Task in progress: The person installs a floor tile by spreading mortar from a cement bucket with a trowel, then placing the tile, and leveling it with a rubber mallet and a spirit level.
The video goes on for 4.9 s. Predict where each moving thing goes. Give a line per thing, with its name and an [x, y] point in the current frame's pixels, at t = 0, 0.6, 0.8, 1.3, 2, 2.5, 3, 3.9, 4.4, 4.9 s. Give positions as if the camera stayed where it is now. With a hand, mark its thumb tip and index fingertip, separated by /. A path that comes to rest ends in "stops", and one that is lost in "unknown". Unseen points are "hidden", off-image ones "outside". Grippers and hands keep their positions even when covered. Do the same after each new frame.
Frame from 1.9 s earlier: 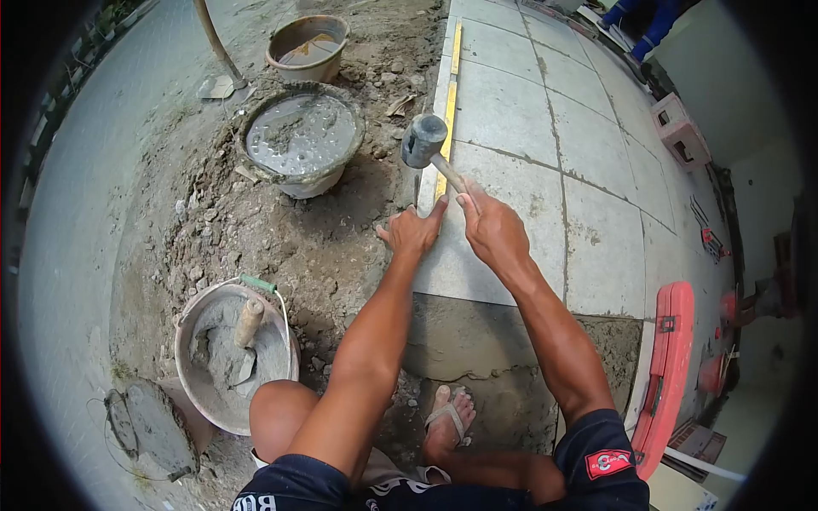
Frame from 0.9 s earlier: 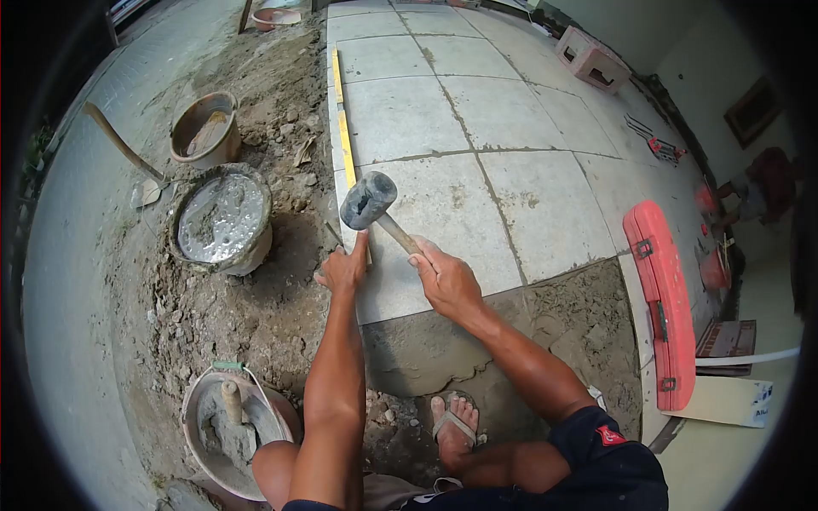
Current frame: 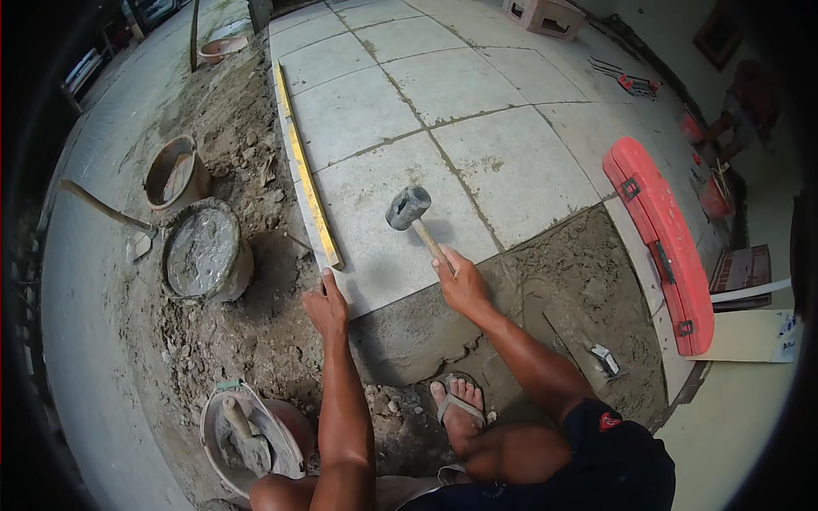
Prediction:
rubber mallet with wooden handle: [419, 227] [432, 233] [436, 231] [427, 222] [518, 176] [539, 163] [526, 166] stops
left hand: [328, 271]/[322, 283] [305, 258]/[309, 261] [313, 258]/[317, 261] [310, 259]/[316, 262] [319, 267]/[306, 255] [326, 264]/[301, 243] [321, 269]/[308, 260] [328, 271]/[317, 263] [385, 320]/[374, 305] [355, 358]/[348, 340]
right hand: [436, 260]/[438, 249] [437, 270]/[436, 264] [439, 269]/[438, 263] [431, 257]/[432, 252] [511, 196]/[509, 203] [528, 173]/[526, 182] [456, 165]/[459, 150] [275, 374]/[278, 370] [207, 323]/[209, 314] [200, 313]/[192, 297]

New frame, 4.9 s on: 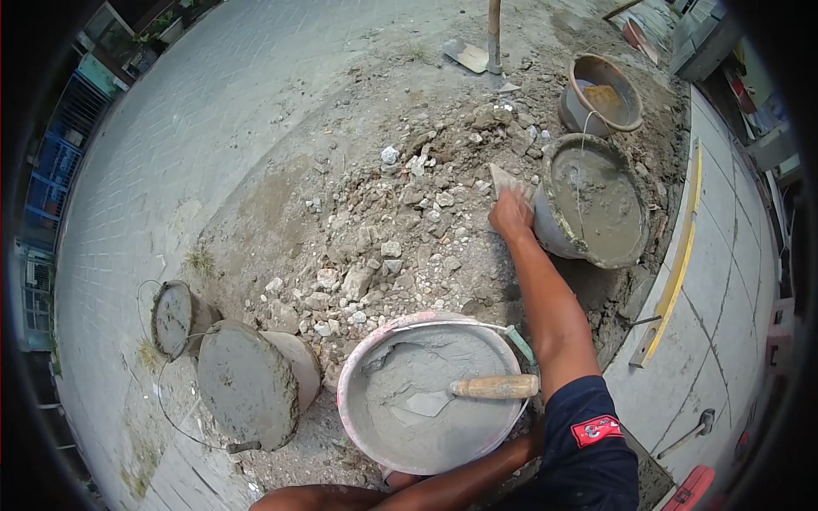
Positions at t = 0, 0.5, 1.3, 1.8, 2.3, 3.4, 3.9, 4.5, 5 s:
broken tile shard: [509, 184] [506, 205] [672, 337] [644, 324] [641, 321] [634, 321] [631, 324] stops
left hand: [578, 429]/[580, 406] [579, 436]/[580, 414] [623, 382]/[611, 358] stops
right hand: [501, 203]/[511, 183] [513, 224]/[518, 225] [685, 331]/[691, 328] [659, 302]/[658, 306] [653, 290]/[655, 294] [646, 298]/[655, 292] [650, 303]/[655, 294] [649, 324]/[651, 312] [637, 326]/[645, 320]

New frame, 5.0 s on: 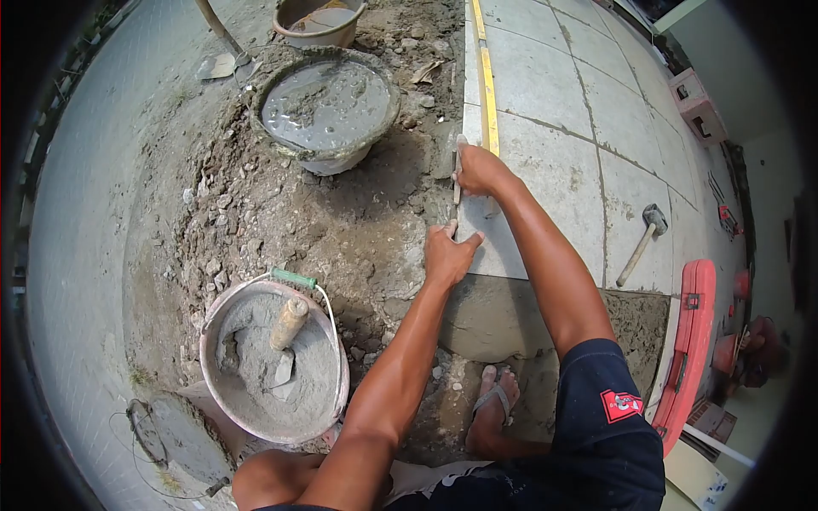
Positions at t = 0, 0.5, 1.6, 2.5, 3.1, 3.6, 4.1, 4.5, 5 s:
rubber mallet with wooden handle: [647, 235] [647, 235] [647, 235] [651, 236] [617, 184] [600, 172] [594, 166] stops
right hand: [455, 177]/[465, 166] [461, 183]/[466, 175] [528, 262]/[521, 228] [632, 258]/[639, 263] [620, 230]/[625, 219] [604, 216]/[609, 204] [599, 214]/[602, 204] stops

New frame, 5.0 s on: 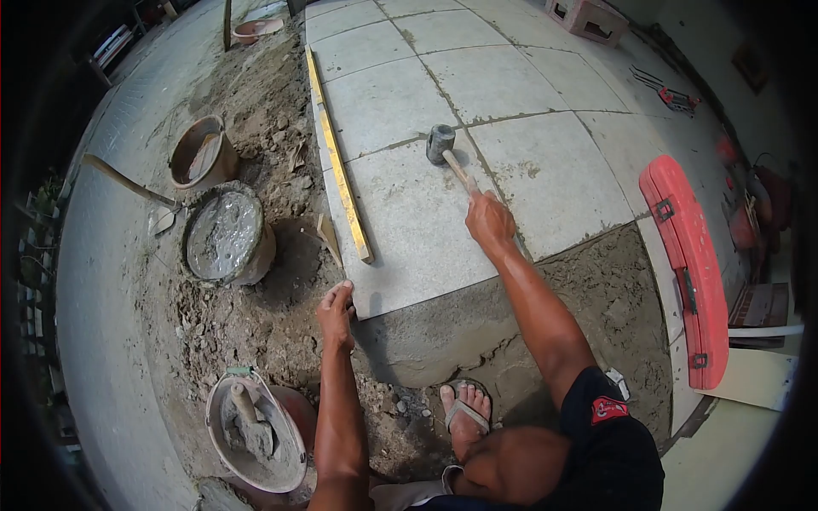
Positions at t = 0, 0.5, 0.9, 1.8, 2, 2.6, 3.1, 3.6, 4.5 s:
right hand: [471, 201]/[473, 184] [476, 195]/[477, 179] [472, 188]/[474, 175] [475, 186]/[473, 173] [478, 191]/[478, 181] [480, 192]/[479, 175] [478, 196]/[477, 179] [481, 195]/[481, 177] [447, 203]/[453, 201]

